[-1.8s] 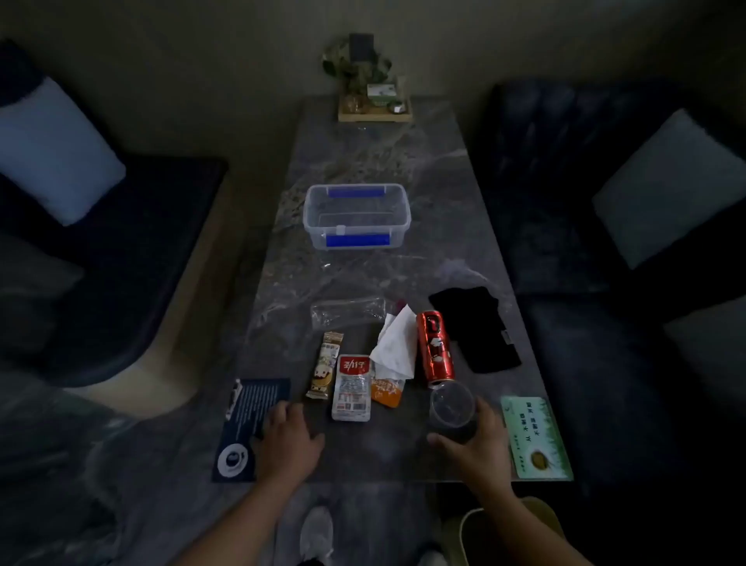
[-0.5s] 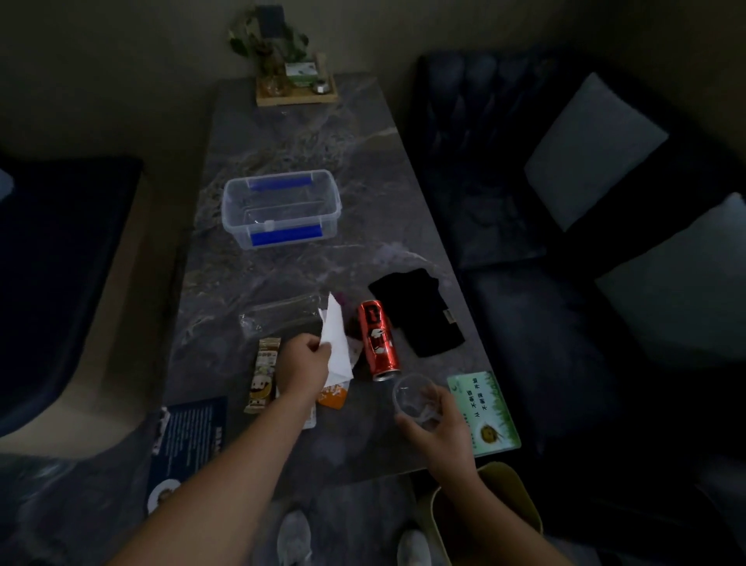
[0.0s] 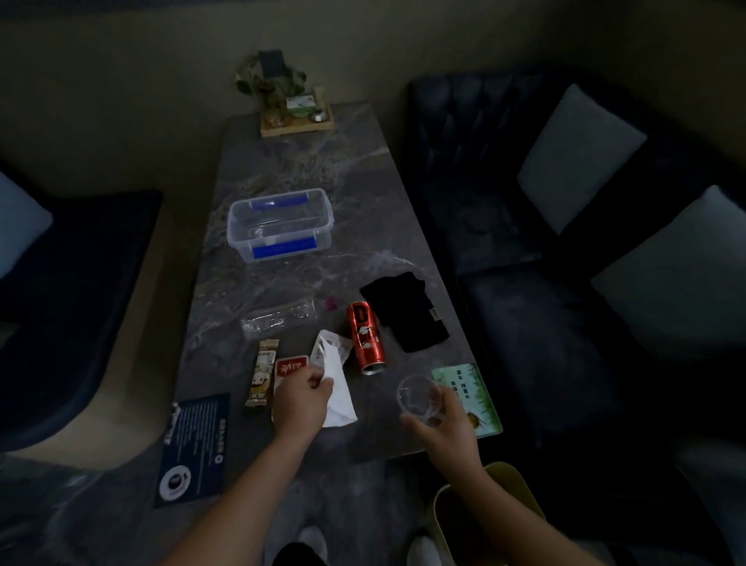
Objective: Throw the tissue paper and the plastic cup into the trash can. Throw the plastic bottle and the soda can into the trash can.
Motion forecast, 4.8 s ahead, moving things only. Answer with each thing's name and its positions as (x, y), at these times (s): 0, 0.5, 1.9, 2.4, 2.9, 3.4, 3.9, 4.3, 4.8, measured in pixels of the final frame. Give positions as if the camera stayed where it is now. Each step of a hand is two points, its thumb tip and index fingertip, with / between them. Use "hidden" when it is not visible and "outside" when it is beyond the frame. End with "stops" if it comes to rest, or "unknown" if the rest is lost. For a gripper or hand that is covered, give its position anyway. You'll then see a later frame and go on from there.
white tissue paper: (337, 390) (402, 462) (449, 532) (479, 512) stops
clear plastic cup: (420, 399) (488, 495) (511, 532) hidden hidden hidden hidden hidden hidden
left hand: (328, 378)/(329, 380) (395, 459)/(391, 470) (476, 516)/(475, 522) (469, 525)/(467, 514) (461, 559)/(458, 541) outside (304, 551)/(300, 533) (272, 493)/(268, 481) (286, 353)/(281, 334)
right hand: (401, 419)/(421, 395) (461, 507)/(493, 499) (496, 538)/(521, 531) (494, 550)/(510, 535) outside/(514, 555) outside (363, 554)/(379, 536) (319, 475)/(332, 475) (339, 332)/(362, 327)

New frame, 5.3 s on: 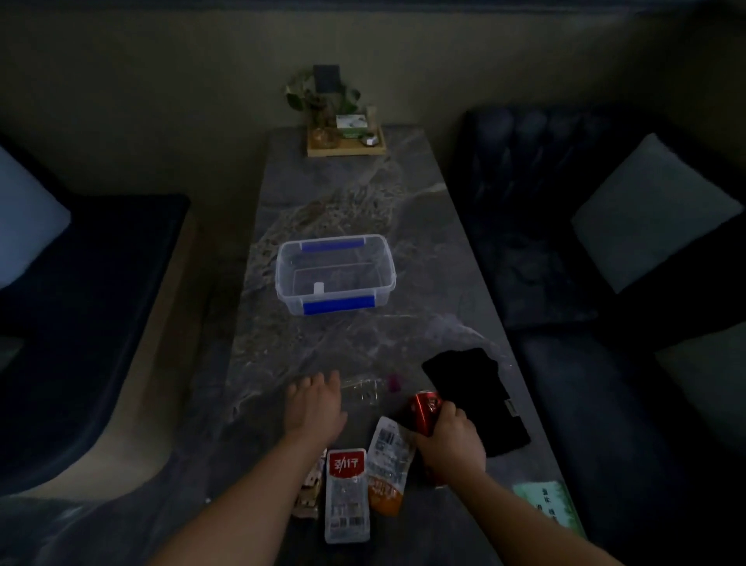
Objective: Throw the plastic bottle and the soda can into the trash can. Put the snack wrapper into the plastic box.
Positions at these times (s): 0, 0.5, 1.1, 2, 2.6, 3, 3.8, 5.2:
clear plastic bottle with pink cap: (347, 393) (354, 400) (420, 495) outside outside outside hidden hidden
red soda can: (429, 429) (438, 446) outside outside outside outside hidden hidden
left hand: (347, 410)/(332, 370) (355, 422)/(342, 388) (408, 525)/(395, 481) outside outside outside outside outside
right hand: (402, 427)/(439, 412) (412, 437)/(444, 423) (466, 556)/(512, 538) outside outside outside outside outside

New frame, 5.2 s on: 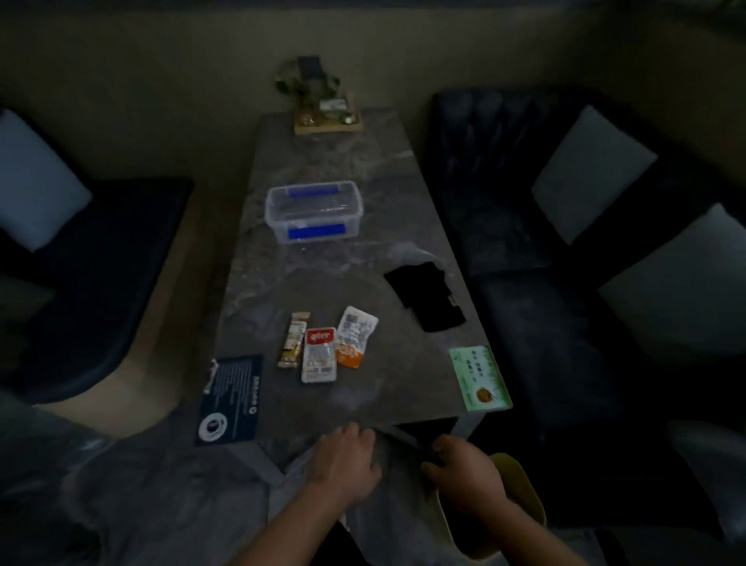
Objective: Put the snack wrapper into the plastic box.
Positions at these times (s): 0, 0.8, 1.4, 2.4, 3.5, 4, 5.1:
narrow gold snack wrapper: (294, 340) (294, 340) (295, 333) (284, 220) (304, 232) stops
orange and white snack packet: (354, 336) (354, 336) (348, 335) (326, 187) (298, 183) stops
clear plastic box with blue latches: (314, 211) (314, 211) (314, 211) (314, 211) (317, 214) (313, 226) (309, 232)
left hand: (375, 461)/(363, 443) (306, 358)/(297, 346) (295, 334)/(289, 342) (293, 230)/(283, 223) (286, 223)/(282, 227) (297, 234)/(273, 220) (280, 232)/(270, 223)
right hand: (420, 462)/(430, 454) (349, 338)/(360, 326) (352, 327)/(357, 309) (348, 205)/(350, 208) (352, 230)/(354, 232) (362, 227)/(366, 231) (332, 315)/(334, 314)

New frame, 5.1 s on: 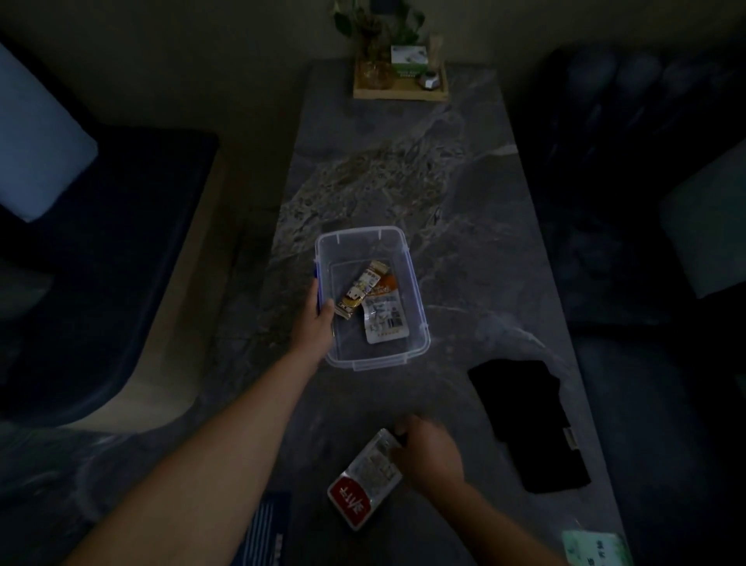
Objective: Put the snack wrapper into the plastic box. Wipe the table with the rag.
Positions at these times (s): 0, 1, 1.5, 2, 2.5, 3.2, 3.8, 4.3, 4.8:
silver snack packet with red label: (368, 478) (376, 314) (369, 324) (409, 243) stops
clear plastic box with blue latches: (371, 298) (366, 299) (366, 299) (368, 300) (369, 313) (377, 292) (387, 254) (390, 231) (390, 231)
left hand: (328, 297)/(315, 275) (319, 344)/(308, 328) (318, 343)/(308, 326) (311, 301)/(319, 299) (345, 338)/(306, 319) (349, 326)/(310, 273) (370, 283)/(320, 240) (376, 258)/(325, 219) (372, 261)/(331, 219)
right hand: (394, 443)/(396, 435) (394, 286)/(394, 285) (397, 291)/(384, 286) (418, 332)/(429, 334) (446, 312)/(451, 315) (407, 333)/(442, 296) (422, 293)/(452, 252) (426, 267)/(451, 228) (424, 266)/(452, 227)

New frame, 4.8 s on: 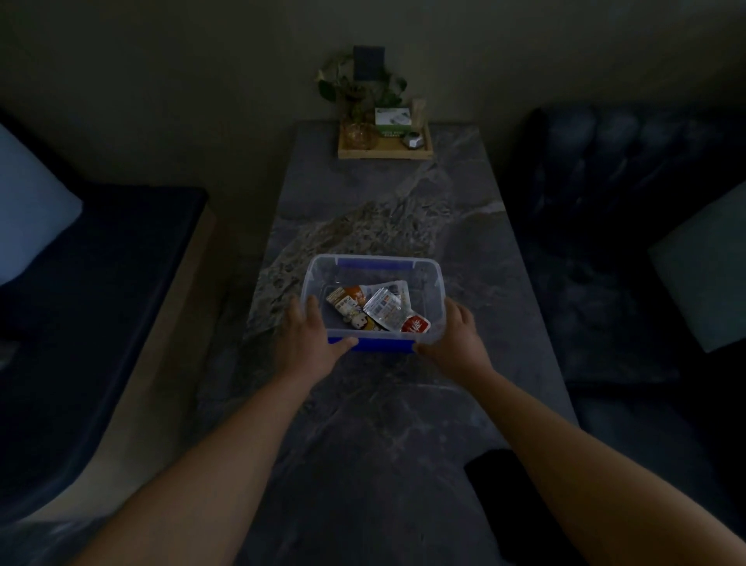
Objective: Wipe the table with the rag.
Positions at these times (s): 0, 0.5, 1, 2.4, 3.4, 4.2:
black rag: (515, 508) (515, 508) outside outside (553, 549) (529, 462)
left hand: (353, 338)/(309, 293) (379, 534)/(370, 477) outside/(443, 504) (458, 546)/(446, 483) (460, 548)/(448, 483) (386, 505)/(378, 455)
right hand: (410, 344)/(440, 299) (471, 476)/(475, 442) (493, 564)/(498, 512) (537, 553)/(555, 517) (501, 526)/(505, 482) (489, 424)/(501, 396)

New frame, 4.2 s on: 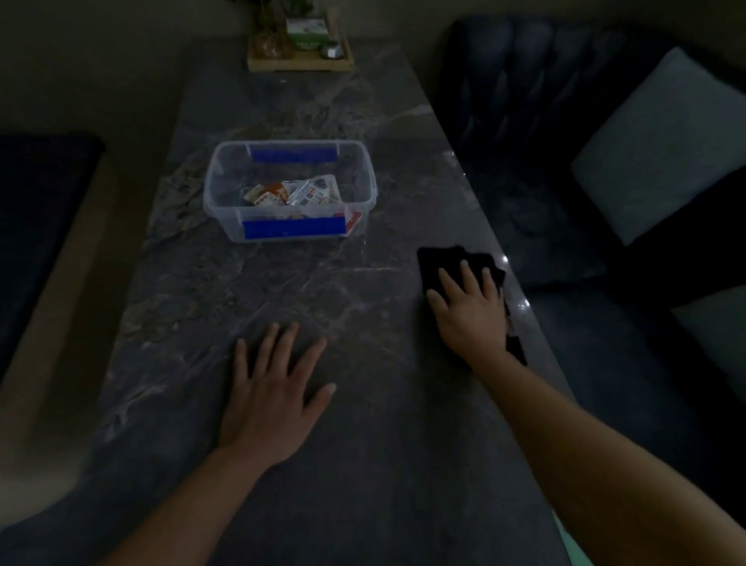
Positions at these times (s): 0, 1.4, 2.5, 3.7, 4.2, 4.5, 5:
black rag: (469, 299) (530, 544) outside (432, 495) (318, 518) (246, 512) (288, 389)
left hand: (326, 383)/(314, 340) (367, 424)/(365, 374) outside outside/(250, 554) outside/(132, 530) outside/(132, 536) outside/(125, 551)
right hand: (429, 290)/(440, 268) (484, 528)/(483, 477) outside (407, 481)/(414, 432) (285, 503)/(295, 446) (238, 501)/(246, 442) (269, 380)/(288, 343)

